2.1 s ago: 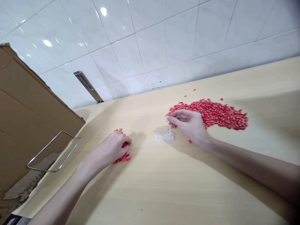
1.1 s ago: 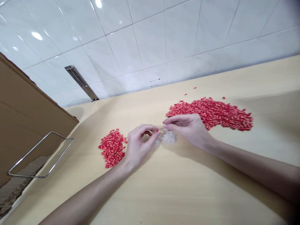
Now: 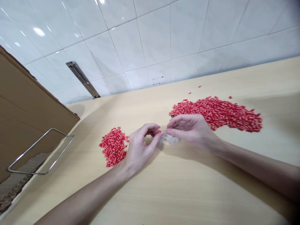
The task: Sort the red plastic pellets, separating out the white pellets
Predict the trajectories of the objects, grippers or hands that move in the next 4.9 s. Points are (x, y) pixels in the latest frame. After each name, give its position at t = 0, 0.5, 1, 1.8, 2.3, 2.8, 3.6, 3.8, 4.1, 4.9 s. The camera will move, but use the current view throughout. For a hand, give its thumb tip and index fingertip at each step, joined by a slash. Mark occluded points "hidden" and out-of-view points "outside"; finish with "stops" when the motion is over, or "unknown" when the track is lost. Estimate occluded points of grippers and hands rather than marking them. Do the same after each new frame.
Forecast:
left hand: (161, 134)/(161, 128) (161, 134)/(163, 131) (161, 135)/(162, 132) (162, 136)/(164, 133) (162, 136)/(165, 133) (164, 138)/(166, 135) (163, 138)/(166, 134) (163, 138)/(166, 134) (163, 139)/(167, 135) (163, 140)/(166, 137)

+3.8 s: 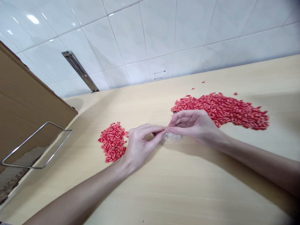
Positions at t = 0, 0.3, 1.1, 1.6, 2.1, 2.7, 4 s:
red plastic pellet: (165, 130) (166, 131) (166, 130) (167, 132) (170, 119) hidden hidden
left hand: (165, 134)/(168, 130) (165, 135)/(170, 131) (165, 136)/(169, 133) (165, 136)/(169, 133) (160, 126)/(158, 114) (130, 134)/(131, 132) (148, 129)/(150, 128)
right hand: (169, 133)/(171, 124) (170, 135)/(172, 126) (169, 135)/(170, 127) (169, 137)/(170, 129) (172, 120)/(176, 116) (192, 130)/(189, 134) (170, 129)/(171, 129)

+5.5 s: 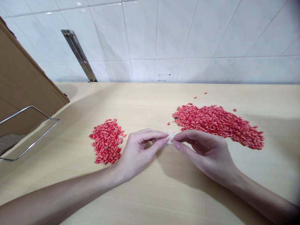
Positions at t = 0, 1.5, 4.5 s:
left hand: (168, 142)/(172, 136) (173, 146)/(173, 142) (124, 132)/(120, 132)

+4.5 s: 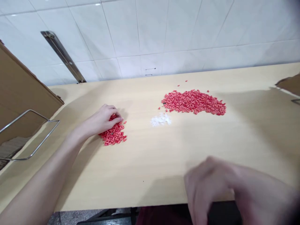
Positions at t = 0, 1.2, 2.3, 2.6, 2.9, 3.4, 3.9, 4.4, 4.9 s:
red plastic pellet: hidden (153, 110) (159, 114) (156, 114) (157, 114) (156, 113) (158, 114) stops
left hand: (124, 118)/(120, 121) (155, 111)/(153, 108) (159, 115)/(158, 115) (159, 116)/(158, 114) (158, 115)/(157, 112) (157, 114)/(159, 112) (160, 117)/(161, 113) (161, 119)/(162, 111) (160, 118)/(160, 112)
right hand: (198, 213)/(192, 198) (165, 112)/(165, 113) (161, 117)/(161, 115) (163, 116)/(162, 116) (163, 115)/(162, 115) (164, 114)/(162, 111) (164, 113)/(165, 109) (162, 118)/(163, 111) (164, 114)/(170, 109)

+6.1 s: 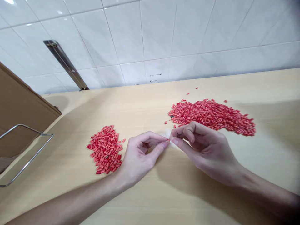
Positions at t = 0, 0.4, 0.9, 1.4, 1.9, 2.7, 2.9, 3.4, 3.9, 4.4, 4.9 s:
red plastic pellet: (169, 140) (168, 138) (168, 138) (169, 138) (186, 114) hidden hidden hidden hidden hidden hidden
red plastic pellet: hidden hidden hidden hidden hidden hidden hidden hidden hidden (164, 128) (167, 135)
left hand: (170, 145)/(170, 143) (168, 141)/(167, 139) (169, 142)/(168, 141) (170, 143)/(169, 141) (166, 138)/(160, 130) (157, 132)/(153, 126) (147, 116)/(144, 109) (125, 176)/(129, 176) (114, 162)/(129, 159) (166, 130)/(166, 126) (168, 138)/(168, 134)
right hand: (175, 140)/(195, 145) (175, 141)/(193, 147) (175, 140)/(187, 149) (176, 142)/(175, 141) (188, 118)/(195, 120) (179, 141)/(180, 149) (180, 141)/(178, 145) (175, 145)/(170, 150) (175, 142)/(169, 147) (176, 138)/(171, 140) (175, 138)/(175, 140)

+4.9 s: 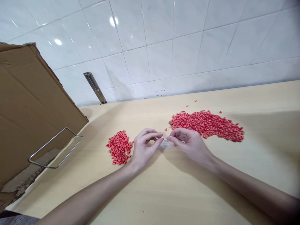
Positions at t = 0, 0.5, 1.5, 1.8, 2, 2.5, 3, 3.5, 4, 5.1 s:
red plastic pellet: (163, 136) (163, 137) (165, 138) (165, 139) (165, 140) (165, 141) (163, 137) (166, 140) (167, 141) hidden
left hand: (163, 139)/(164, 136) (163, 139)/(164, 135) (164, 141)/(166, 135) (165, 143)/(166, 136) (165, 143)/(167, 136) (166, 143)/(167, 140) (165, 140)/(164, 137) (167, 143)/(167, 139) (167, 145)/(168, 141) (133, 140)/(136, 144)
right hand: (167, 137)/(169, 140) (166, 139)/(167, 140) (167, 141)/(165, 139) (167, 142)/(166, 139) (168, 141)/(167, 138) (167, 141)/(166, 143) (169, 137)/(167, 137) (168, 140)/(165, 142) (168, 141)/(165, 145) (178, 147)/(178, 150)

